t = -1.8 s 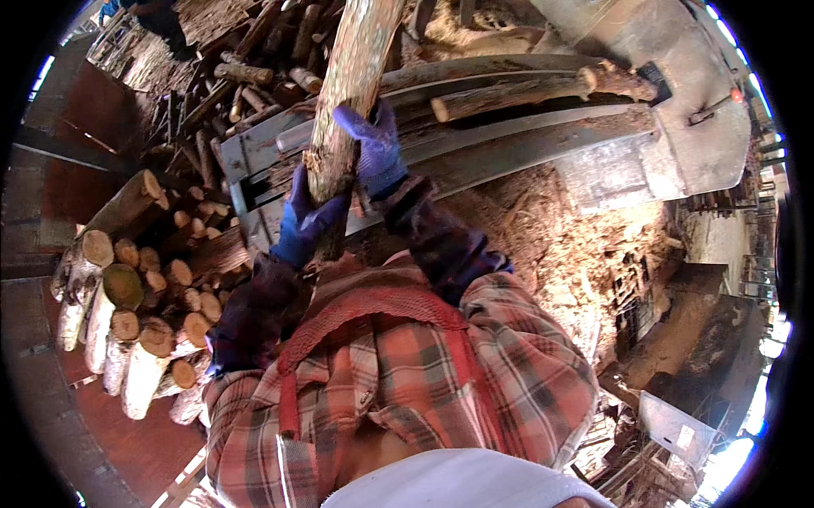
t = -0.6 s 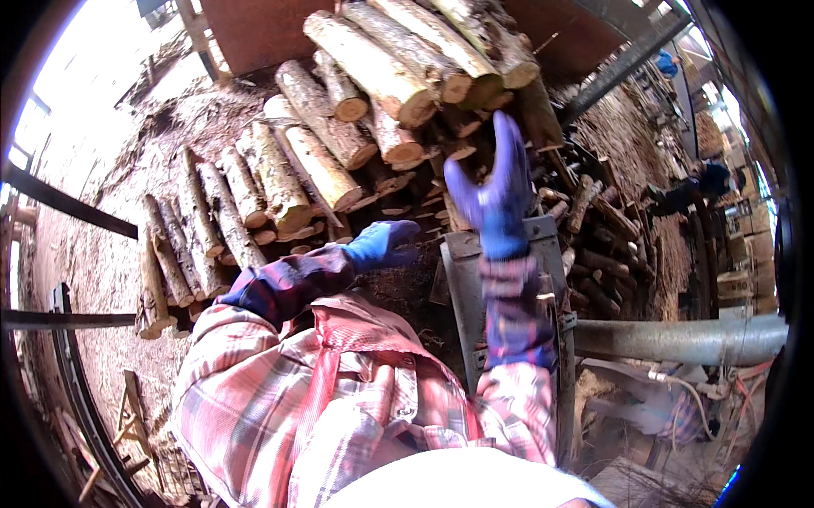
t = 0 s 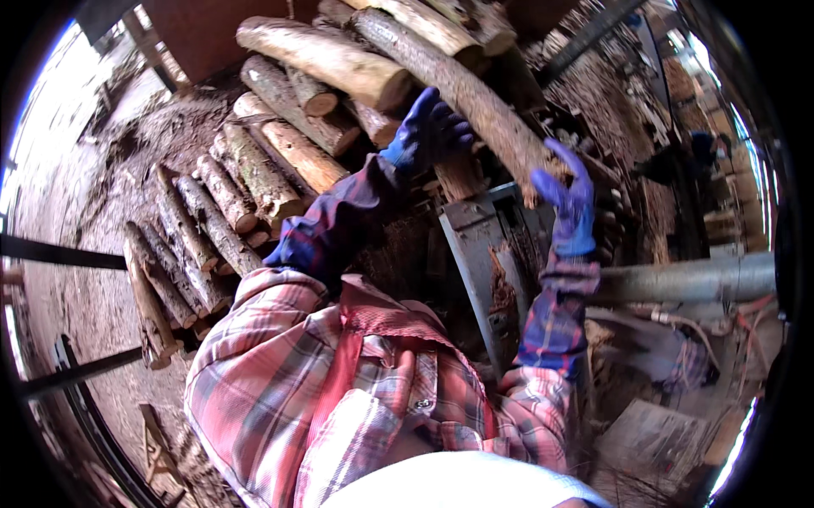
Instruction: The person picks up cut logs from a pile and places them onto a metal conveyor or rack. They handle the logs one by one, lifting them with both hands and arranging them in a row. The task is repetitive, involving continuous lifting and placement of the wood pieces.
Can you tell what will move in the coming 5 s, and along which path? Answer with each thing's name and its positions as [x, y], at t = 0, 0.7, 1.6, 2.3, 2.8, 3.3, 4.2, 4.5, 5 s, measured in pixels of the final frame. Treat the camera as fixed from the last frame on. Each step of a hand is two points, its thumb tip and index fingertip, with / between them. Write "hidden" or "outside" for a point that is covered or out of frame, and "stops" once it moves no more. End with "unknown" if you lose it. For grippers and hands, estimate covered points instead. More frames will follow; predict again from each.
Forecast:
long grey-brown log: [458, 97] [448, 176] [465, 162] [625, 390] [587, 364] hidden hidden hidden hidden
thick half-barked log: [324, 60] [241, 176] [222, 228] stops
mossy knotted log: [468, 11] [468, 11] [468, 11] [468, 11] [468, 11] [468, 11] outside [545, 123] [602, 390]
left hand: [431, 99]/[458, 100] [266, 162]/[247, 148] [464, 199]/[455, 172] [590, 341]/[607, 331] [552, 311]/[570, 297] [368, 203]/[370, 191] outside/[470, 21] [526, 96]/[537, 103] [615, 351]/[625, 325]
right hand: [532, 178]/[548, 142] [429, 284]/[440, 248] [423, 263]/[447, 227] [561, 373]/[583, 372] [581, 322]/[586, 307] [485, 29]/[516, 25] outside [582, 218]/[611, 197] [629, 344]/[648, 301]

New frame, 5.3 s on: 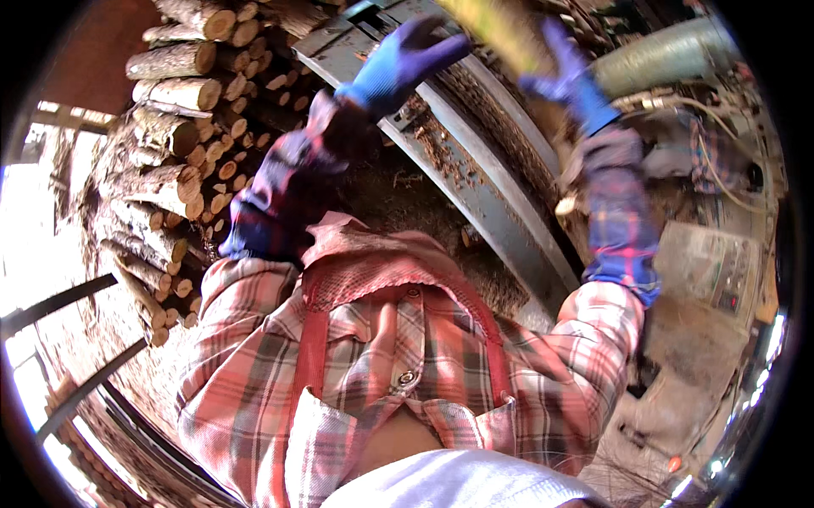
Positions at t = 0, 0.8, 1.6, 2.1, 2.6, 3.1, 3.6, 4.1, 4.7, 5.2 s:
thick half-barked log: [153, 185] [153, 185] [153, 185] [153, 185] [153, 185] [153, 185] [162, 175] [236, 191] [471, 11] [473, 68]
mossy knotted log: [502, 32] hidden hidden [590, 233] hidden hidden hidden hidden hidden hidden
brown log: hidden outside outside [441, 46] [464, 83] [364, 84] [364, 84] [364, 84] [364, 84] hidden
left hand: [463, 43]/[457, 28] [276, 115]/[282, 113] outside [431, 31]/outside [280, 170]/[272, 163] [246, 228]/[247, 227] [183, 237]/[194, 229] [197, 181]/[219, 165] [353, 85]/[349, 63] [269, 251]/[273, 250]
right hand: [509, 77]/[536, 20] outside [346, 32]/[361, 8] [427, 84]/[452, 33] [503, 146]/[519, 97] [197, 179]/[190, 137] [184, 165]/[193, 187] [271, 234]/[275, 184] [470, 61]/[486, 11] [481, 88]/[498, 43]

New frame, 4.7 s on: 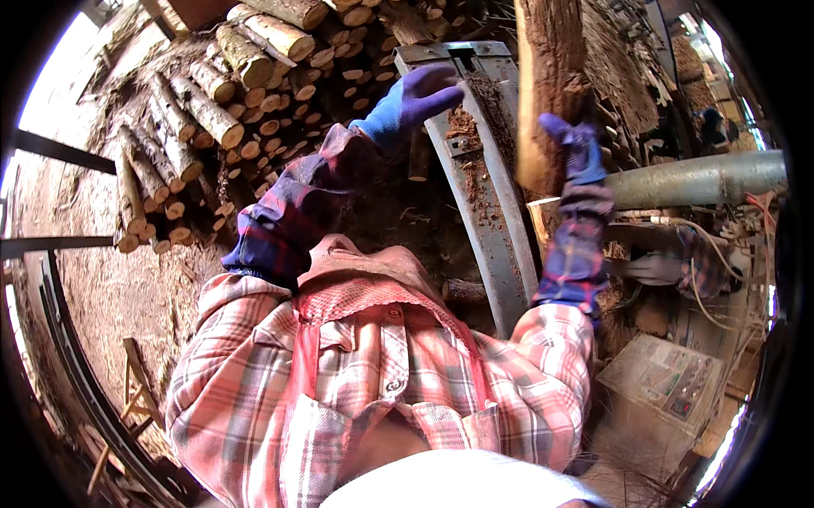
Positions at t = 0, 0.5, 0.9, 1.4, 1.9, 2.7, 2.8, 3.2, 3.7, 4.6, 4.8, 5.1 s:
thick half-barked log: [549, 89] [522, 138] [549, 263] [549, 263] [549, 263] [549, 263] [549, 263] hidden hidden hidden hidden hidden
thick pale debarked log: outside outside outside outside [386, 25] [534, 111] [553, 96] [504, 108] [452, 70] stops
rough reddish-barked log: outside outside outside outside outside outside outside outside outside [311, 43] [308, 78] [318, 117]
left hand: [452, 97]/[452, 81] [280, 214]/[282, 216] [305, 158]/[308, 163] [284, 92]/[290, 94] outside/[406, 7] [457, 55]/[476, 44] [445, 56]/[451, 48] [326, 122]/[329, 118] [316, 125]/[322, 132] [288, 36]/[298, 30] [295, 65]/[304, 58] [305, 113]/[311, 102]
right hand: [539, 124]/[564, 93] [529, 154]/[556, 123] outside outside [414, 108]/[447, 69] [498, 155]/[511, 119] [523, 128]/[540, 96] [518, 175]/[548, 139] [357, 22]/outside [321, 92]/[347, 51] [336, 108]/[358, 80] [367, 169]/[366, 153]

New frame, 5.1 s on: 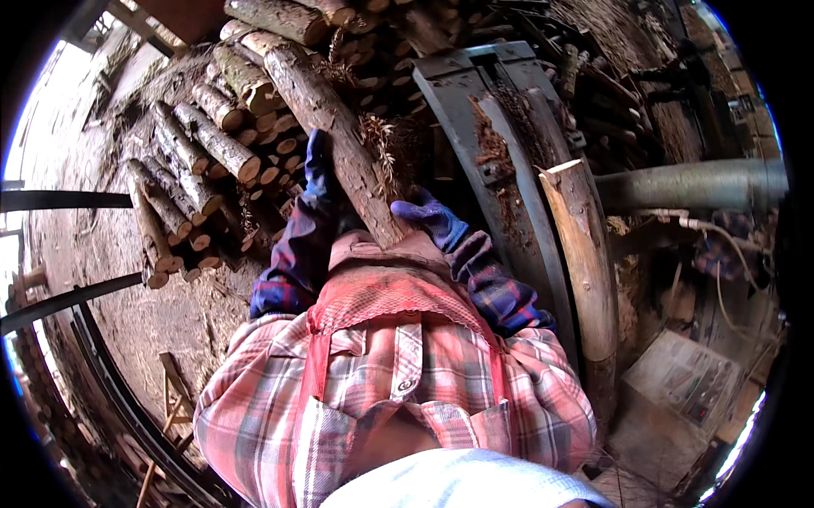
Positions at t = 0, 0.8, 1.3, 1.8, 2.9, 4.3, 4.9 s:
rough reddish-barked log: [337, 146] [530, 111] [535, 133] [532, 106] hidden hidden hidden
thick reddish-brown log: outside outside outside outside outside [590, 115] [540, 143]
left hand: [322, 145]/[327, 128] [454, 142]/[448, 128] [342, 185]/[347, 191] [285, 176]/[287, 173] [303, 130]/[311, 124] [576, 102]/[571, 72] [352, 190]/[352, 199]
right hand: [397, 208]/[393, 185] [560, 197]/[587, 157] [515, 120]/[529, 79] [344, 29]/outside outside [580, 168]/[618, 127] [527, 167]/[561, 131]

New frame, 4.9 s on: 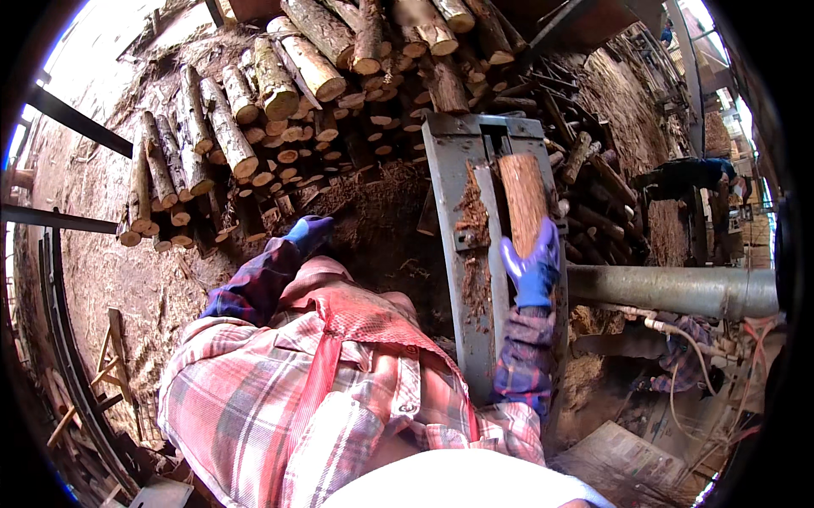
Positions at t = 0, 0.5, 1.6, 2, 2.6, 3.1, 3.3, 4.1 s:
thick reddish-brown log: [525, 222] [530, 329] [530, 329] [530, 329] hidden hidden hidden hidden
slim tan log: [426, 24] [411, 5] [459, 189] [554, 189] [522, 203] hidden hidden hidden
pale patchy-barked log: [453, 14] [453, 14] [453, 14] [453, 14] [453, 14] [445, 2] outside [411, 14]
left hand: [334, 219]/[332, 228] [310, 173]/[315, 176] [447, 171]/[471, 176] [525, 184]/[537, 169] [350, 183]/[351, 185] [331, 148]/[336, 138] [356, 132]/[364, 126] [315, 96]/[326, 97]
right hand: [503, 243]/[546, 216] [417, 44]/[454, 24] [440, 261]/[476, 226] [530, 247]/[574, 215] [511, 125]/[533, 95] [444, 27]/[465, 0] [437, 13]/outside [397, 29]/[430, 18]

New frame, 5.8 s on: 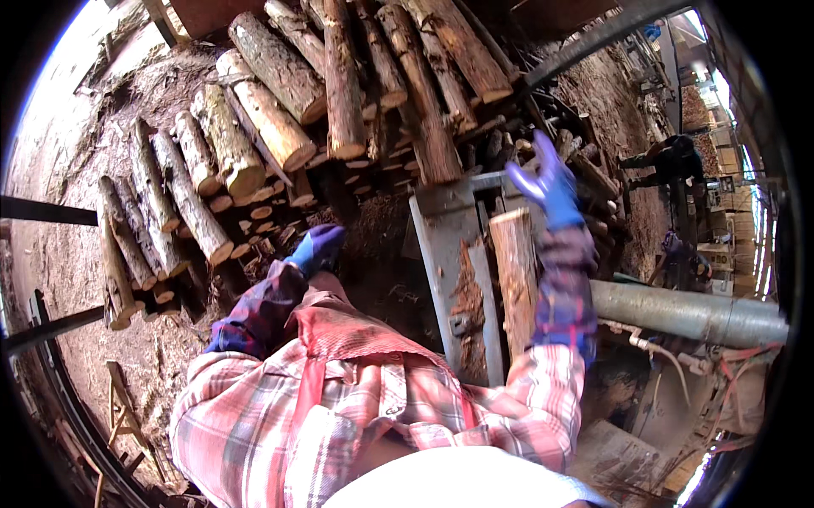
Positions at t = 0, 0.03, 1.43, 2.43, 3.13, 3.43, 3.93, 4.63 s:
smooth orange-brown log: [463, 46] [463, 46] [419, 281] [499, 227] hidden hidden hidden hidden
thick knotted reddish log: [435, 146] [435, 146] [435, 146] [435, 146] [435, 146] [439, 130] [425, 188] [536, 404]
left hand: [340, 231]/[343, 237] [340, 231]/[344, 235] [425, 278]/[438, 274] [449, 286]/[451, 268] [323, 279]/[327, 285] [283, 277]/[287, 281] [392, 201]/[402, 175] [532, 408]/[539, 388]
right hand: [513, 174]/[541, 138] [504, 151]/[531, 115] [434, 406]/[453, 354] [510, 328]/[546, 294] [424, 162]/[463, 118] [432, 148]/[464, 105] [471, 231]/[448, 218] [443, 430]/[491, 417]

